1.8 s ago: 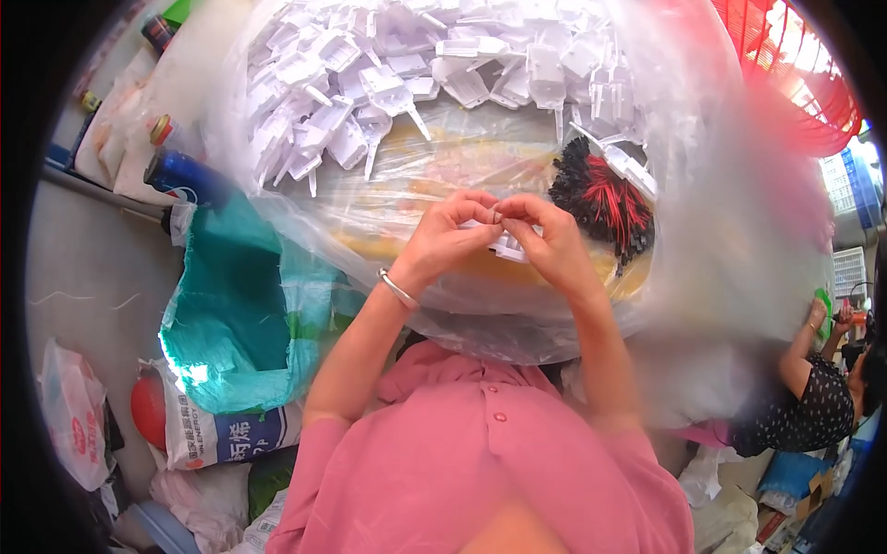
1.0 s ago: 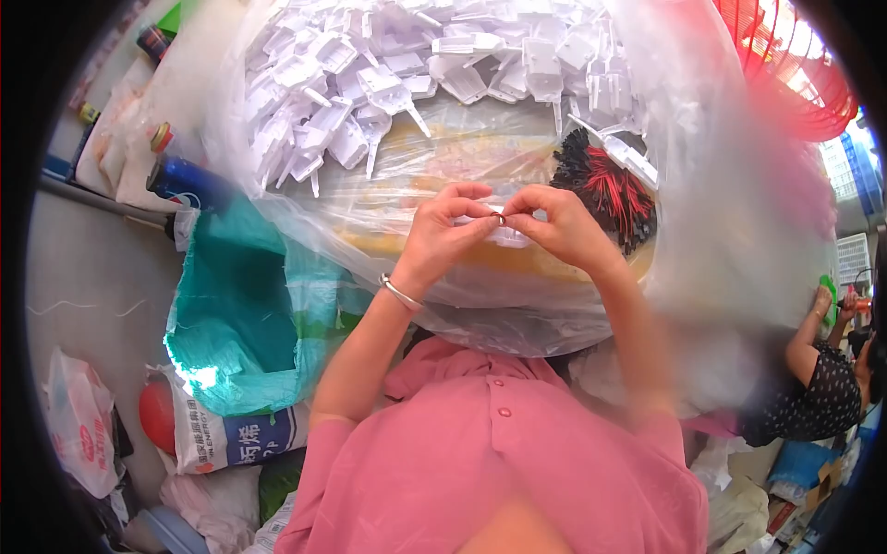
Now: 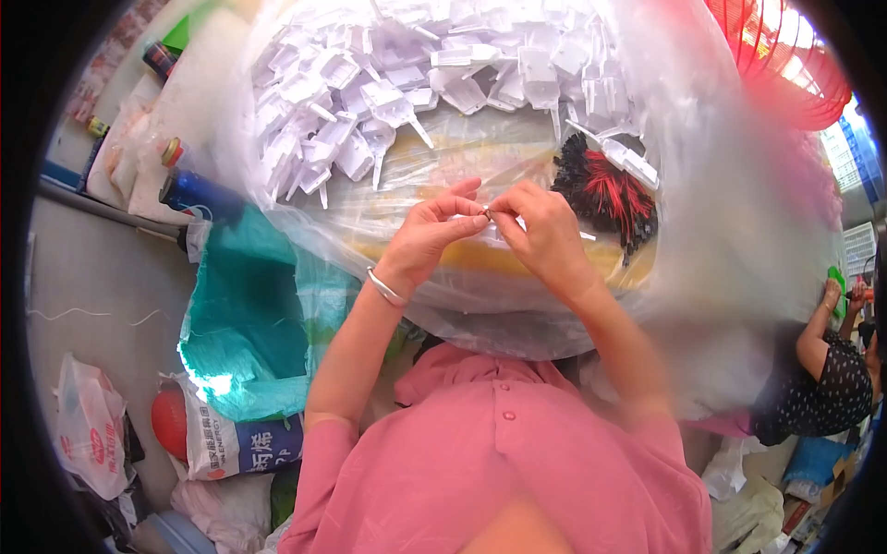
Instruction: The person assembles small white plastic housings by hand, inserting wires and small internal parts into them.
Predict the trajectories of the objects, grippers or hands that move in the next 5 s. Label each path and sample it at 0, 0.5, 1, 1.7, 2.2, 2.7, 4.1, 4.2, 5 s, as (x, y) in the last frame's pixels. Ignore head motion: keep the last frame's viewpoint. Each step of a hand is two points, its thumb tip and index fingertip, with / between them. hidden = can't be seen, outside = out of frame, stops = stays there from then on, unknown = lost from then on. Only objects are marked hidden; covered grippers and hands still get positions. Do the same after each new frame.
white plastic housing with stem: (504, 226) (493, 219) (490, 202) (503, 229) (504, 234) (447, 257) hidden hidden hidden
white plastic housing with stem: (389, 104) (389, 104) (389, 104) (389, 104) (389, 104) (389, 104) (469, 201) (464, 209) (537, 214)
short red and black wire: (488, 213) (487, 203) (469, 193) (491, 212) (490, 202) (401, 204) hidden hidden hidden
left hand: (478, 223)/(484, 215) (482, 213)/(485, 202) (468, 203)/(469, 198) (482, 217)/(493, 203) (482, 207)/(495, 207) (407, 226)/(426, 230) (468, 216)/(452, 176) (470, 222)/(456, 179) (541, 233)/(549, 232)
right hand: (499, 215)/(500, 208) (493, 209)/(496, 201) (514, 197)/(513, 205) (496, 198)/(500, 195) (498, 176)/(497, 171) (403, 177)/(397, 172) (524, 251)/(524, 241) (594, 239)/(606, 231) (563, 264)/(570, 249)

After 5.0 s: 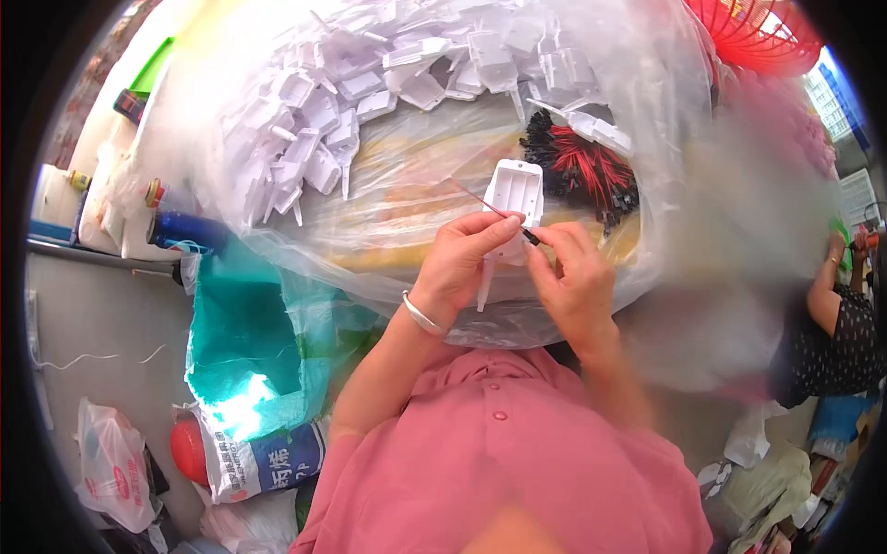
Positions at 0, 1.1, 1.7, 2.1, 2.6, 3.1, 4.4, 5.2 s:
white plastic housing with stem: (511, 201) (477, 193) (462, 199) (470, 202) (476, 204) (477, 205) (488, 219) (483, 247)
short red and black wire: (504, 216) (499, 224) (496, 209) (495, 208) (494, 205) (491, 207) (471, 202) (480, 209)
left hand: (508, 221)/(519, 219) (479, 222)/(485, 214) (468, 231)/(438, 185) (478, 238)/(449, 185) (486, 242)/(456, 189) (486, 242)/(459, 190) (461, 195)/(458, 194) (478, 223)/(477, 203)
right hand: (536, 250)/(541, 233) (510, 232)/(512, 231) (506, 219)/(512, 216) (507, 220)/(512, 216) (507, 218)/(514, 217) (503, 219)/(510, 218) (513, 199)/(514, 177) (486, 202)/(482, 196)

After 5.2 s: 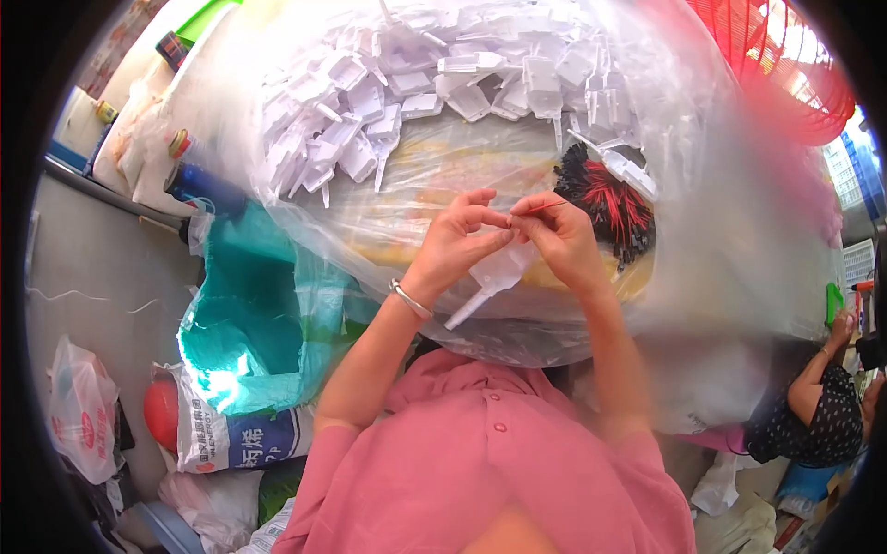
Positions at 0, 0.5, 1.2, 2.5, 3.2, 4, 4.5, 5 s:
white plastic housing with stem: (503, 262) (491, 249) (491, 265) (494, 261) (491, 260) (494, 268) (492, 258) (496, 239)
short red and black wire: (511, 224) (498, 206) (495, 218) (501, 231) (498, 229) (503, 230) (495, 220) (500, 212)
left hand: (507, 237)/(508, 218) (492, 219)/(501, 211) (501, 240)/(506, 236) (498, 240)/(499, 236) (491, 232)/(493, 228) (495, 238)/(500, 235) (488, 226)/(496, 219) (494, 218)/(497, 215)
right hand: (519, 219)/(517, 212) (518, 204)/(518, 200) (506, 228)/(503, 220) (514, 222)/(513, 220) (508, 233)/(511, 224) (510, 234)/(511, 224) (503, 226)/(509, 217) (539, 223)/(534, 240)

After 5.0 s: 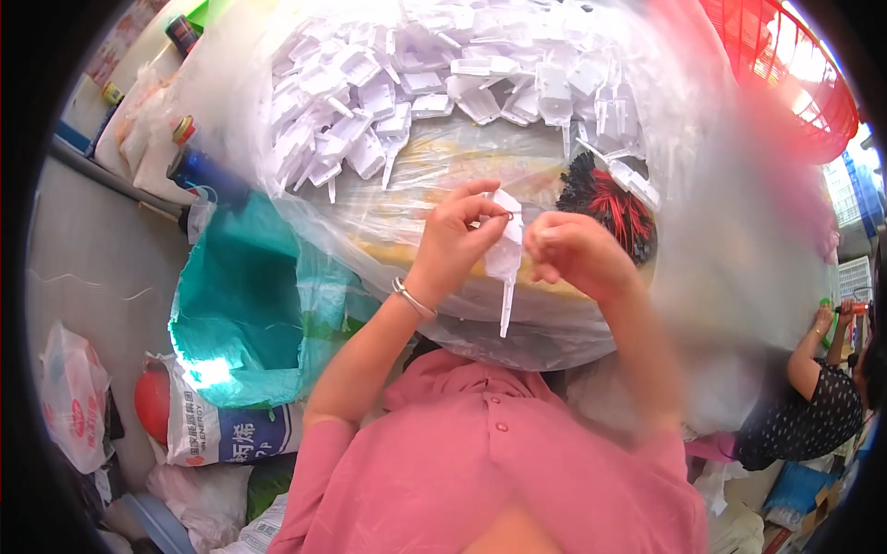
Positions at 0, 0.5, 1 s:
white plastic housing with stem: (503, 242) (509, 268) (501, 268)
left hand: (503, 222)/(505, 218) (511, 235)/(521, 228) (505, 238)/(513, 239)
right hand: (548, 229)/(543, 245) (519, 220)/(524, 214) (513, 194)/(514, 194)

